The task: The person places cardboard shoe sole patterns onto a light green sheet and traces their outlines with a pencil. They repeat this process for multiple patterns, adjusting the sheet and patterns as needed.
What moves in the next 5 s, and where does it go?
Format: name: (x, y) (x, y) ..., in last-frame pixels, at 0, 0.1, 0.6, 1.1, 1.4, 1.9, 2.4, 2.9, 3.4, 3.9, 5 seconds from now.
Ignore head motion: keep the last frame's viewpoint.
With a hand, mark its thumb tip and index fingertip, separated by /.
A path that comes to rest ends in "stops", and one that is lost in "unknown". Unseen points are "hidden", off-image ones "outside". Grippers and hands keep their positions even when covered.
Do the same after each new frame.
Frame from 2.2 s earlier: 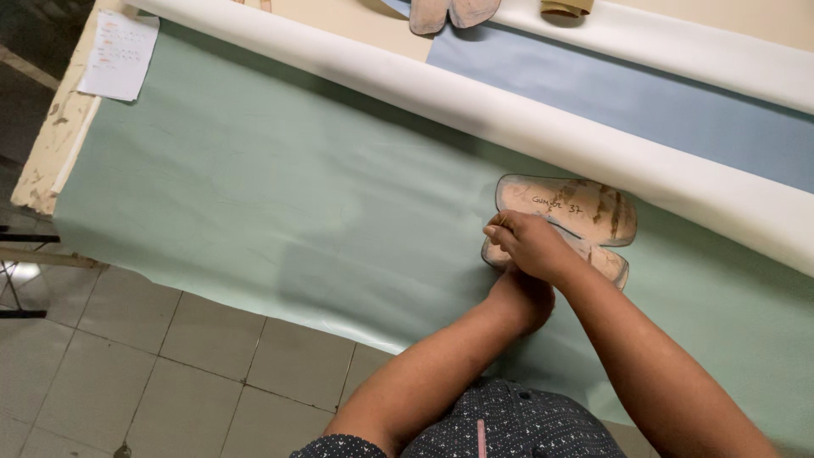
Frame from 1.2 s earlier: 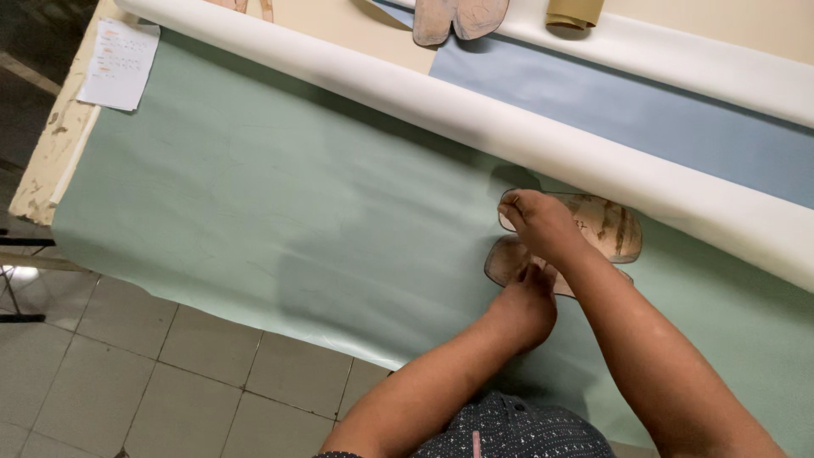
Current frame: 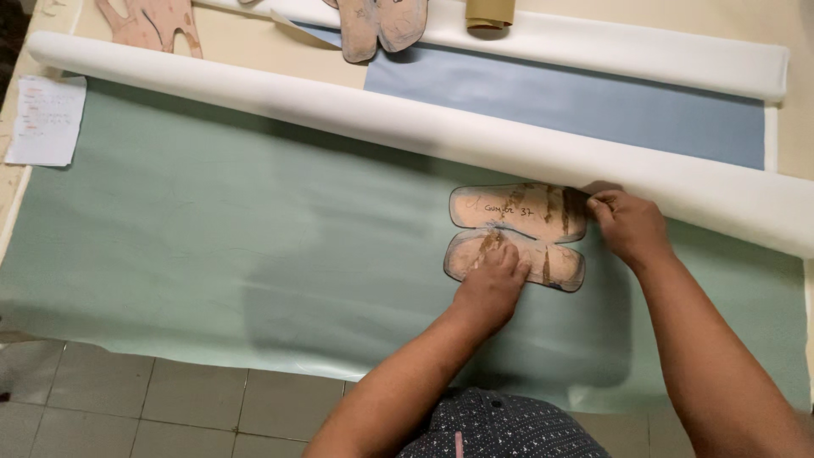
light green sheet with white rolled end: (394, 248) (394, 248) (394, 248) (394, 248) (394, 248) (394, 248) (394, 248) (394, 248) (394, 248) (394, 248) (430, 251)
thin yellow pencil: hidden (611, 220) (582, 242) (593, 292) (568, 288) (556, 267) (545, 247) (534, 227) hidden hidden (645, 213)
left hand: (511, 284)/(522, 259) (510, 285)/(522, 260) (511, 286)/(522, 261) (518, 279)/(524, 267) (519, 245)/(511, 251) (509, 218)/(513, 248) (504, 249)/(510, 253) (497, 276)/(511, 256) (494, 276)/(508, 256) (480, 277)/(497, 255) (492, 297)/(484, 260)
right hand: (591, 202)/(593, 198) (595, 215)/(595, 213) (570, 243)/(569, 241) (584, 291)/(587, 286) (557, 286)/(561, 280) (470, 285)/(465, 276) (504, 270)/(503, 270) (523, 227)/(517, 225) (548, 237)/(548, 237) (603, 325)/(605, 306) (642, 216)/(675, 171)

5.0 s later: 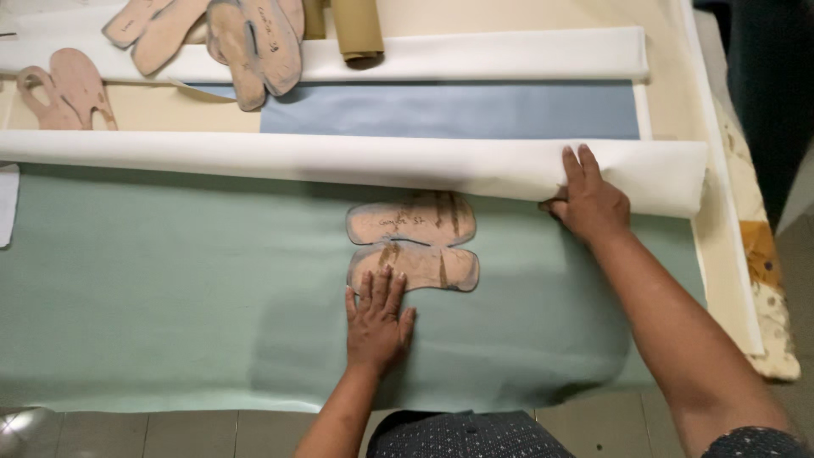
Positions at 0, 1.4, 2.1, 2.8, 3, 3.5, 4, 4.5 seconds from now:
joined cardboard sole pattern marked 37: (412, 243) (494, 212) (576, 235) stops
light green sheet with white rolled end: (331, 274) (349, 223) (358, 215) stops
left hand: (411, 308)/(399, 273) (439, 274)/(413, 247) (519, 293)/(506, 271) (518, 297)/(497, 271) (520, 296)/(500, 273) (523, 296)/(517, 283) (520, 293)/(503, 277) (524, 294)/(511, 275)
right hand: (546, 206)/(567, 158) (556, 219)/(557, 220) (643, 252)/(656, 235) (650, 267)/(651, 246) stops

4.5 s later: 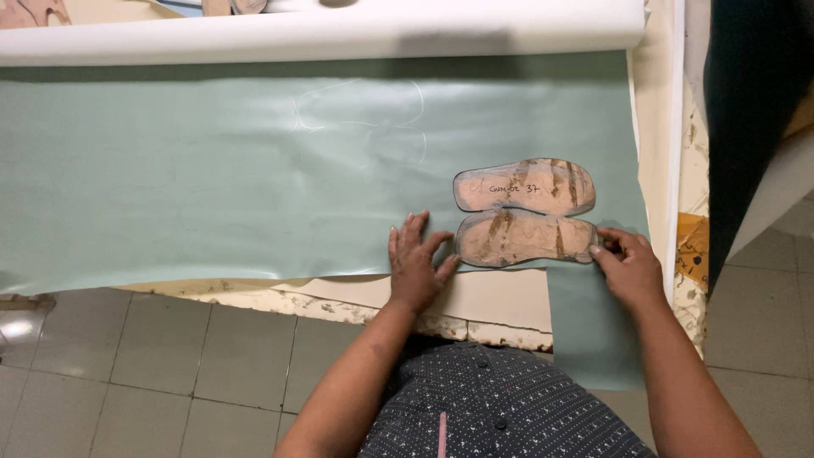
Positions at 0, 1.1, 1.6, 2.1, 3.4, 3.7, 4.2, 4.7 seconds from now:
thin yellow pencil: hidden hidden hidden hidden (670, 303) (673, 304) (667, 305) (607, 268)
left hand: (458, 259)/(449, 239) (485, 265)/(493, 252) (528, 307)/(526, 258) (524, 304)/(525, 276) (515, 311)/(528, 253) stops
right hand: (594, 249)/(603, 231) (591, 247)/(599, 227) (499, 219)/(499, 216) (483, 219)/(485, 221) (645, 304)/(663, 303) (645, 301)/(663, 300) (649, 300)/(665, 299) (596, 273)/(606, 257)

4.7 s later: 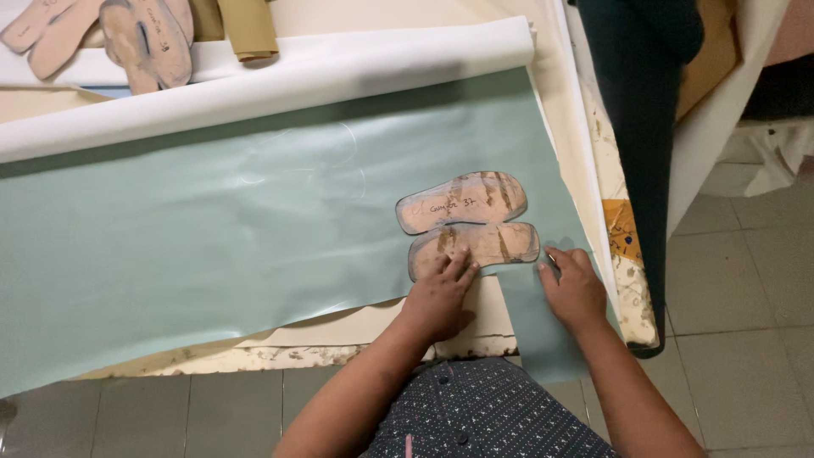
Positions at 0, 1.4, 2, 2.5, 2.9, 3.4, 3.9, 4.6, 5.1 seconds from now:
joined cardboard sole pattern marked 37: (467, 225) (252, 280) (264, 280) (264, 281) (264, 280) (264, 280) (264, 279) (140, 300) (86, 323)
light green sheet with white rolled end: (280, 214) (280, 214) (280, 214) (280, 214) (280, 214) (280, 214) (280, 214) (250, 212) (277, 210)
thin yellow pencil: (551, 261) (413, 170) (387, 141) (390, 142) (399, 170) (399, 181) (393, 254) (434, 271) (463, 282)
left hand: (470, 318)/(474, 263) (219, 317)/(211, 308) (236, 322)/(222, 314) (237, 323)/(222, 316) (238, 322)/(222, 316) (236, 323)/(221, 316) (236, 320)/(220, 311) (102, 326)/(96, 321) (62, 361)/(75, 369)
right hand: (542, 268)/(548, 251) (413, 152)/(405, 174) (373, 144)/(377, 142) (376, 145)/(379, 146) (383, 174)/(388, 174) (385, 186)/(385, 185) (397, 248)/(386, 245) (394, 310)/(403, 305) (462, 262)/(457, 272)

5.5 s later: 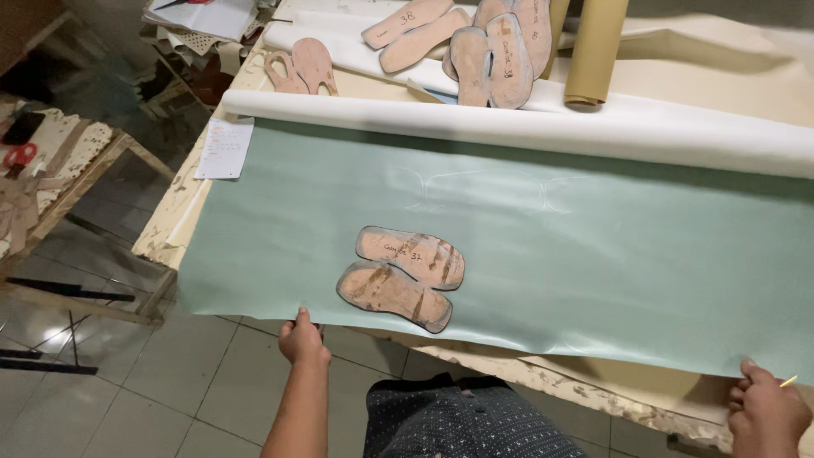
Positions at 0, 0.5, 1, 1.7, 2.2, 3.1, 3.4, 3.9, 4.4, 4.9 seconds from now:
joined cardboard sole pattern marked 37: (402, 277) (402, 277) (402, 277) (369, 277) (319, 226) (291, 226) stops
light green sheet with white rolled end: (509, 242) (500, 261) (488, 282) (473, 279) (473, 279) (418, 231) (396, 194) (330, 201) stops
thin yellow pencil: (782, 383) hidden hidden (451, 321) (397, 264) (397, 136) (397, 99) (383, 119) (396, 166) (387, 157)
white handwritten paper note: (224, 148) (224, 148) (224, 148) (224, 148) (224, 148) (222, 160) (224, 163) (228, 164) (240, 170) (229, 146)
left hand: (300, 306)/(305, 312) (292, 321)/(295, 328) (277, 330)/(281, 332) (256, 307)/(244, 292) (256, 249)/(251, 229) (236, 219)/(230, 195) (236, 221)/(232, 198) (228, 191)/(200, 170) (218, 174)/(207, 157) (197, 151)/(193, 146)
right hand: (747, 359)/(753, 370) (755, 406)/(757, 418) unknown

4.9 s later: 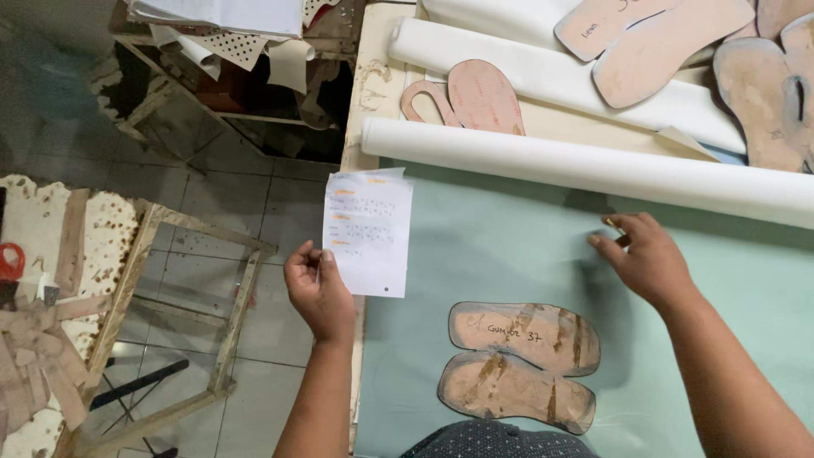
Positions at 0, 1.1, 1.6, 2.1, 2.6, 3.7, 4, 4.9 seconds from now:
joined cardboard sole pattern marked 37: (520, 365) (505, 379) (512, 294) (477, 251) (459, 239) stops
thin yellow pencil: (616, 228) (587, 339) (625, 278) (550, 284) (546, 270) hidden hidden hidden
white handwritten paper note: (366, 234) (395, 130) stops
left hand: (325, 253)/(311, 243) (423, 280)/(415, 260) (445, 341)/(445, 300) (405, 294)/(389, 264) (394, 287)/(384, 262) (392, 283)/(386, 268) (391, 283)/(386, 269) (429, 279)/(433, 265)
right hand: (593, 244)/(606, 223) (568, 358)/(585, 354) (598, 276)/(597, 276) (534, 317)/(551, 276) (526, 292)/(538, 262) stops

